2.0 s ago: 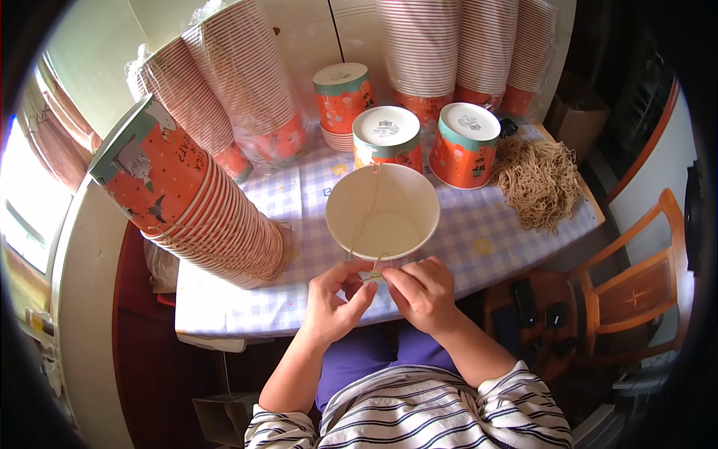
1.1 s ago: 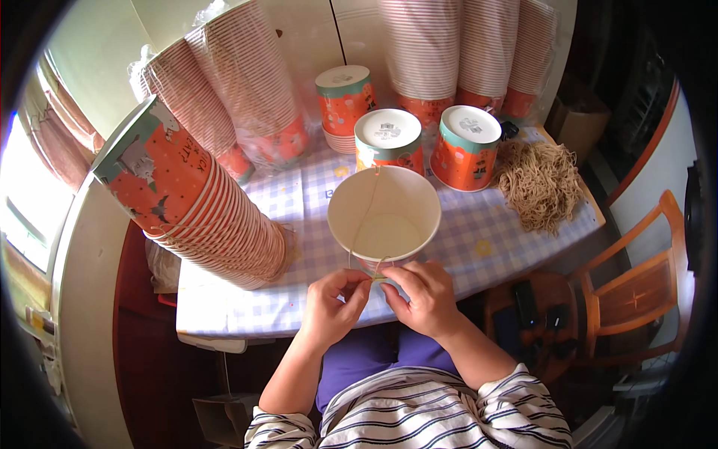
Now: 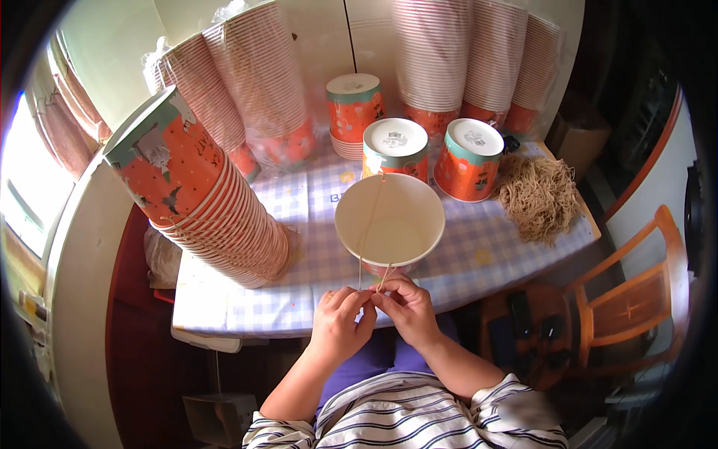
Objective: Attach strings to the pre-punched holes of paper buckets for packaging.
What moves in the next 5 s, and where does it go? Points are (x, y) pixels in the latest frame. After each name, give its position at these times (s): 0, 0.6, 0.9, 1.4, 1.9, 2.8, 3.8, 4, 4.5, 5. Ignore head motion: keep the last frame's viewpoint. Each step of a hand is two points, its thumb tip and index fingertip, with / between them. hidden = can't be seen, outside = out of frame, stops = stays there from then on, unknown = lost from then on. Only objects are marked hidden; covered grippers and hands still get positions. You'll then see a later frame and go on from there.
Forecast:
tan twine string: (363, 238) (348, 229) (347, 233) (349, 234) (352, 234) (344, 242) (401, 267) (400, 274) (399, 274) (393, 277)
left hand: (369, 303)/(371, 295) (360, 296)/(360, 282) (385, 290)/(386, 276) (390, 290)/(391, 282) (394, 299)/(396, 292) (355, 296)/(356, 275) (352, 269)/(357, 251) (354, 273)/(360, 253) (395, 279)/(400, 265) (386, 280)/(392, 268)
right hand: (375, 295)/(373, 290) (394, 274)/(390, 272) (397, 273)/(391, 269) (399, 279)/(396, 273) (400, 267)/(398, 267) (429, 238)/(432, 233) (457, 222)/(453, 215) (460, 246)/(457, 235) (398, 283)/(403, 278) (395, 283)/(399, 278)

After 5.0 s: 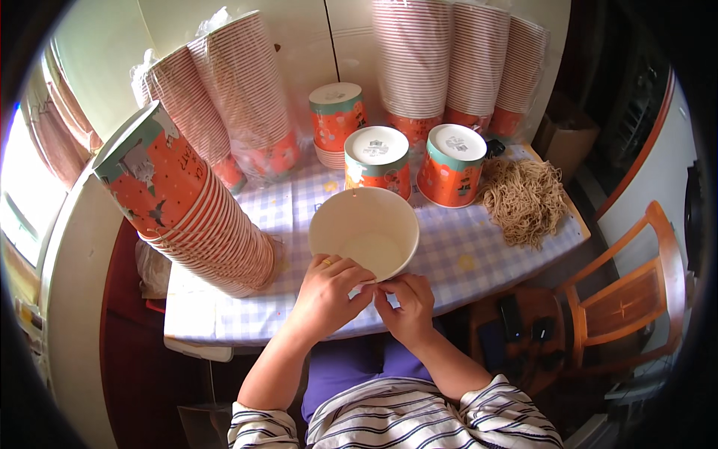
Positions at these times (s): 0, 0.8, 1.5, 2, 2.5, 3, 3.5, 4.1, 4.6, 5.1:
orange paper bucket with green band: (363, 236) (362, 235) (348, 240) (336, 248) (339, 248) (340, 247) (340, 245) (336, 244) (336, 250) (335, 231)
tan twine string: (375, 285) hidden hidden (380, 271) hidden hidden hidden hidden hidden hidden
left hand: (368, 288)/(373, 276) (374, 294)/(387, 268) (286, 264)/(301, 246) (374, 289)/(373, 275) (384, 275)/(376, 269) (380, 269)/(371, 269) (378, 268)/(370, 277) (377, 269)/(370, 272) (331, 291)/(330, 280) (335, 280)/(331, 267)
right hand: (378, 291)/(382, 287) (374, 294)/(378, 288) (415, 257)/(419, 259) (383, 278)/(385, 269) (375, 278)/(380, 275) (376, 279)/(379, 273) (377, 278)/(380, 270) (378, 274)/(380, 267) (385, 290)/(393, 286) (372, 282)/(383, 267)

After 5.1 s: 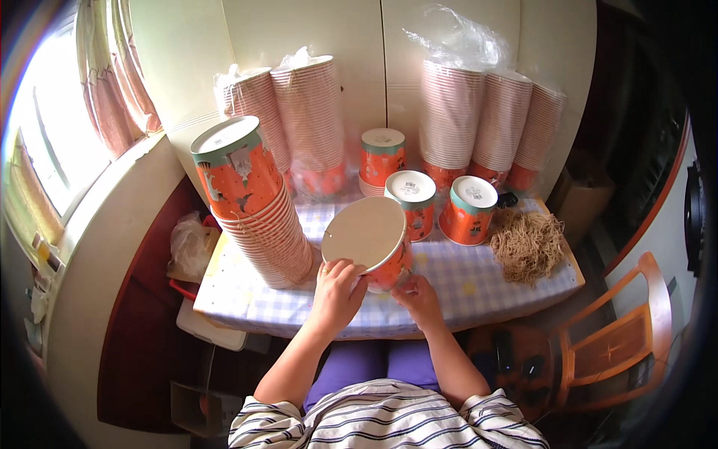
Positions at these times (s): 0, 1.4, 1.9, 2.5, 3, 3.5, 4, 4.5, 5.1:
orange paper bucket with green band: (369, 245) (222, 145) (230, 163) (231, 165) stops
left hand: (364, 279)/(364, 269) (273, 273)/(268, 260) (258, 243)/(229, 219) (255, 244)/(222, 221) (257, 243)/(225, 221) stops
right hand: (390, 291)/(400, 283) (247, 104)/(234, 102) (245, 123)/(234, 125) (243, 141)/(232, 137) (242, 152)/(232, 144) (249, 152)/(236, 148) (248, 145)/(236, 141) stops

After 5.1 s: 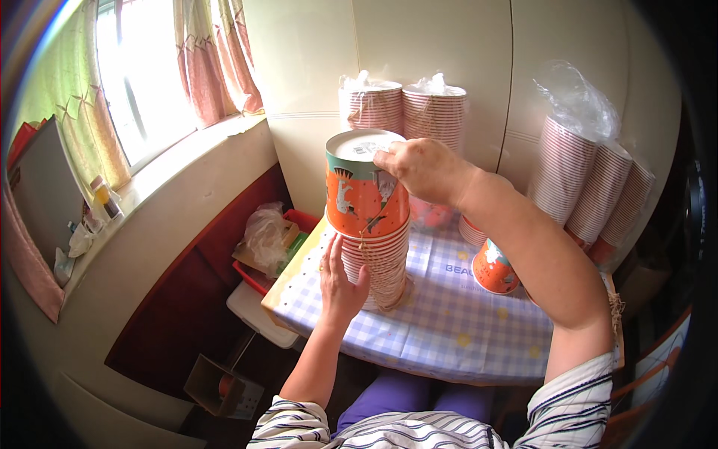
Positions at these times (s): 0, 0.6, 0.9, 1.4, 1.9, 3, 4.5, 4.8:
orange paper bucket with green band: (494, 268) (494, 268) (494, 268) (521, 247) (505, 264) (493, 289) stops
left hand: (364, 268)/(338, 236) (415, 344)/(419, 324) (433, 341)/(439, 329) (449, 320)/(453, 310) (446, 313)/(446, 302) stops
right hand: (394, 164)/(379, 160) (463, 245)/(459, 223) (530, 273)/(535, 264) (511, 271)/(520, 255) (531, 285)/(520, 282) (595, 289)/(591, 286) (575, 313)/(577, 313) (570, 304)/(574, 307)

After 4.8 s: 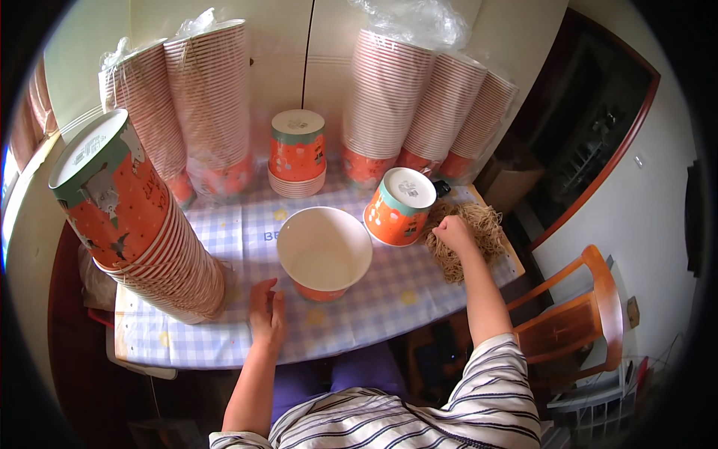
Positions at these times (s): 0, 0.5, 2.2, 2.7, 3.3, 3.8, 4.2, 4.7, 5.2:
tan twine string: hidden hidden (471, 193) (505, 168) (531, 149) (402, 289) (370, 311) (369, 323) (371, 331)
left hand: (279, 292)/(274, 281) (279, 293)/(274, 282) (282, 294)/(277, 283) (281, 293)/(277, 283) (281, 293)/(275, 282) (307, 316)/(314, 313) (337, 327)/(357, 323) (347, 342)/(353, 339) (347, 343)/(353, 343)
right hand: (434, 231)/(441, 232) (442, 231)/(443, 233) (467, 204)/(468, 206) (517, 133)/(515, 137) (562, 75)/(557, 77) (408, 290)/(406, 288) (379, 314)/(376, 312) (381, 320)/(380, 319) (364, 350)/(344, 320)

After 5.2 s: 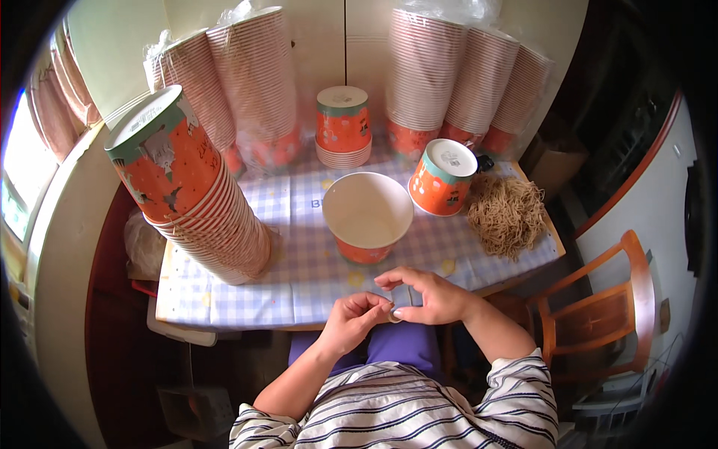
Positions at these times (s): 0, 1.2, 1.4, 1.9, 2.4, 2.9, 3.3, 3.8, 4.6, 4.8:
tan twine string: (408, 294) (380, 298) (379, 300) (377, 304) (377, 307) (375, 313) (377, 311) (373, 302) (380, 309) (375, 311)
left hand: (384, 304)/(389, 305) (375, 301)/(377, 301) (374, 301)/(376, 302) (372, 305)/(372, 304) (371, 309)/(371, 308) (370, 318)/(370, 317) (373, 315)/(371, 315) (372, 309)/(368, 307) (373, 316)/(373, 310) (366, 317)/(368, 311)
right hand: (400, 312)/(382, 280) (387, 300)/(386, 295) (386, 301)/(385, 294) (381, 301)/(385, 296) (382, 306)/(383, 301) (381, 315)/(383, 311) (383, 313)/(385, 310) (378, 306)/(378, 301) (384, 311)/(387, 306) (381, 314)/(379, 307)

